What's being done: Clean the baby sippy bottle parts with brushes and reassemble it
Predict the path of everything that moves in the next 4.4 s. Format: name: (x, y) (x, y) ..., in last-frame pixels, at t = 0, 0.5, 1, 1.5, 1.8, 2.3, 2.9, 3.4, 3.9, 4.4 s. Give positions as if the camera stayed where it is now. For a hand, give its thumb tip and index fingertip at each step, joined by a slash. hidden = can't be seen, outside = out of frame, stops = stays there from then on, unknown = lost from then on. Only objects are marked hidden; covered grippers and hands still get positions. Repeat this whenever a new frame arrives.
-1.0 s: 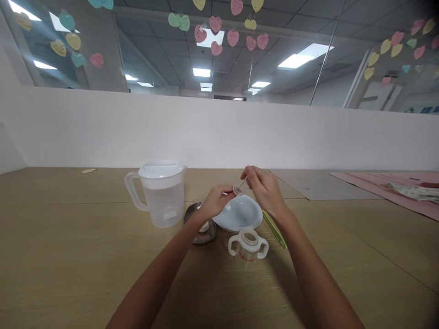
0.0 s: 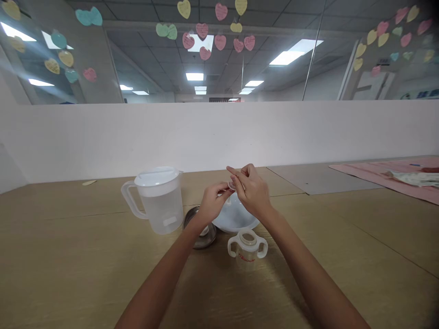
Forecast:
sippy bottle with white handles: (247, 246) (247, 246) (247, 246) (247, 246) (247, 246) (247, 246) (247, 246) (247, 246) (241, 241) (236, 244)
thin wire straw brush: (244, 181) (250, 179) (317, 162) (245, 205) (245, 207) (245, 206) hidden hidden hidden hidden
clear straw with round disc: (232, 186) (240, 185) (240, 187) (232, 188) (230, 208) (231, 199) (232, 189) (255, 187) (246, 204) (235, 229)
left hand: (235, 188)/(236, 195) (240, 192)/(244, 195) (236, 192)/(241, 193) (230, 196)/(233, 194) (228, 205)/(233, 207) (226, 220)/(231, 224) (229, 197)/(236, 194) (244, 237)/(249, 220) (237, 250)/(246, 232) (219, 238)/(234, 219)
right hand: (234, 177)/(228, 170) (264, 162)/(254, 177) (426, 135)/(374, 159) (258, 190)/(257, 195) (261, 195)/(262, 199) (258, 189)/(260, 192) (226, 195)/(227, 187) (249, 191)/(243, 189) (242, 215)/(244, 209) (238, 239)/(245, 228)

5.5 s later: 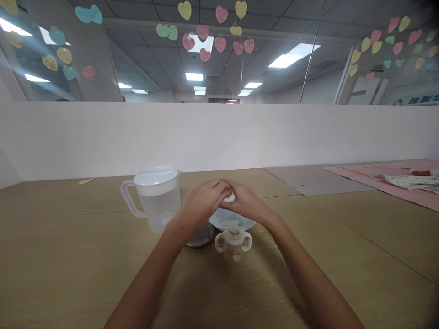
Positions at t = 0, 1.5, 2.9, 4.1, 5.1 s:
white screw collar ring: (228, 196) (237, 196) (237, 236) (234, 236) (233, 233)
silicone sippy spout: hidden (233, 195) hidden (233, 222) (234, 226)
left hand: (225, 193)/(228, 192) (220, 212)/(218, 200) (239, 252)/(230, 229) (237, 253)/(226, 229) (216, 234)/(208, 214)
right hand: (218, 202)/(215, 187) (233, 204)/(236, 197) (238, 230)/(230, 234) (227, 229)/(230, 224) (230, 239)/(228, 226)

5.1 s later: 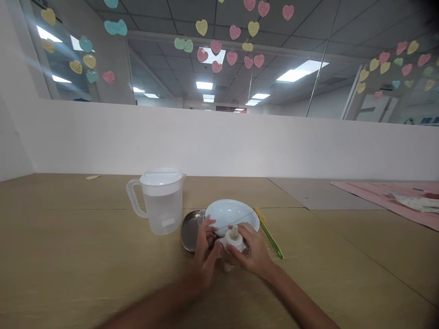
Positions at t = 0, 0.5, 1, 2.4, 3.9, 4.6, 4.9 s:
clear dome cap: hidden hidden (199, 217) (234, 234) (239, 231) (243, 224) (240, 224)
right hand: (230, 246)/(229, 232) (229, 246)/(228, 232) (230, 247)/(228, 228) (236, 247)/(238, 226) (240, 236)/(240, 221) (246, 227)/(241, 216) (243, 227)/(239, 218)

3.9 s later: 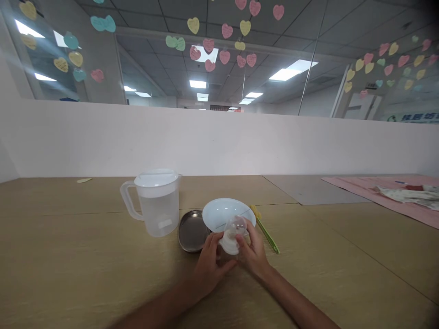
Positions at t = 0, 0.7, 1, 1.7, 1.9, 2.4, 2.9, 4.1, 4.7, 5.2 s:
clear straw with round disc: hidden hidden hidden hidden hidden hidden hidden (236, 233) (232, 192) hidden
white screw collar ring: (230, 243) (231, 241) (231, 242) (232, 240) (233, 240) (234, 240) (234, 243) (238, 214) (246, 173) (240, 186)
silicone sippy spout: (232, 234) (232, 231) (233, 233) (234, 230) (235, 230) (236, 232) (237, 233) (240, 202) (253, 165) (246, 179)
clear dome cap: (236, 229) (239, 222) (237, 222) (232, 222) stops
left hand: (234, 261)/(229, 238) (236, 260)/(228, 235) (236, 260)/(228, 236) (235, 260)/(228, 234) (235, 259)/(228, 233) (235, 261)/(229, 233) (236, 262)/(229, 233) (240, 267)/(226, 222) (234, 194)/(235, 201) (223, 211)/(220, 220)
right hand: (237, 235)/(237, 219) (243, 225)/(237, 215) (240, 225)/(236, 217) (228, 247)/(233, 235) (234, 245)/(231, 233) (236, 246)/(231, 215) (244, 244)/(229, 226) (241, 220)/(236, 206) (244, 179)/(244, 169) (238, 190)/(238, 183)

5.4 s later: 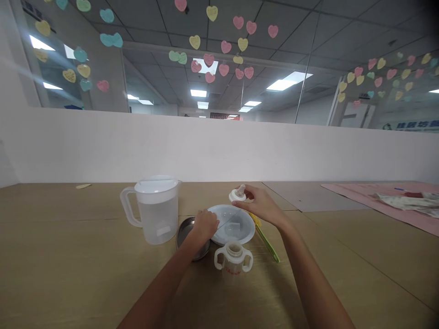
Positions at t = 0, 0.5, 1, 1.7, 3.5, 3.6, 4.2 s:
translucent plastic pitcher: (158, 210) (158, 210) (158, 210) (158, 210) (160, 212) (161, 211) (175, 201)
white screw collar ring: (237, 196) (238, 194) (229, 200) (228, 210) (216, 228) stops
silicone sippy spout: (241, 189) (243, 189) (236, 191) (248, 198) hidden hidden hidden
left hand: (219, 220)/(216, 225) (241, 210)/(238, 185) (238, 203)/(233, 187) (236, 216)/(232, 202) (132, 194)/(137, 196) (134, 194)/(138, 195) (181, 184)/(184, 179)
right hand: (235, 203)/(235, 195) (234, 202)/(234, 188) (231, 193)/(231, 202) (241, 198)/(246, 206) (282, 225)/(280, 233) stops

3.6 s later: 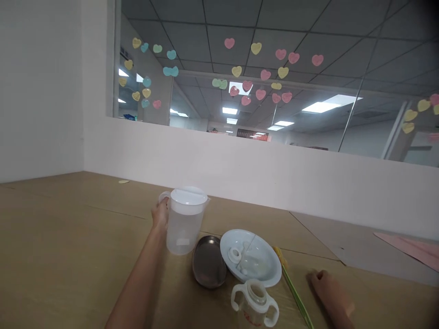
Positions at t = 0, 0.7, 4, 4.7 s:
translucent plastic pitcher: (185, 220) (202, 215) (180, 214) (180, 214)
green brush with yellow sponge: (294, 288) (294, 288) (296, 278) (297, 272)
left hand: (167, 198)/(169, 200) (211, 200)/(213, 195) (236, 212)/(238, 204) (249, 246)/(245, 254)
right hand: (317, 273)/(314, 283) (314, 273)/(312, 280) (288, 279)/(291, 282) (287, 274)/(288, 277)

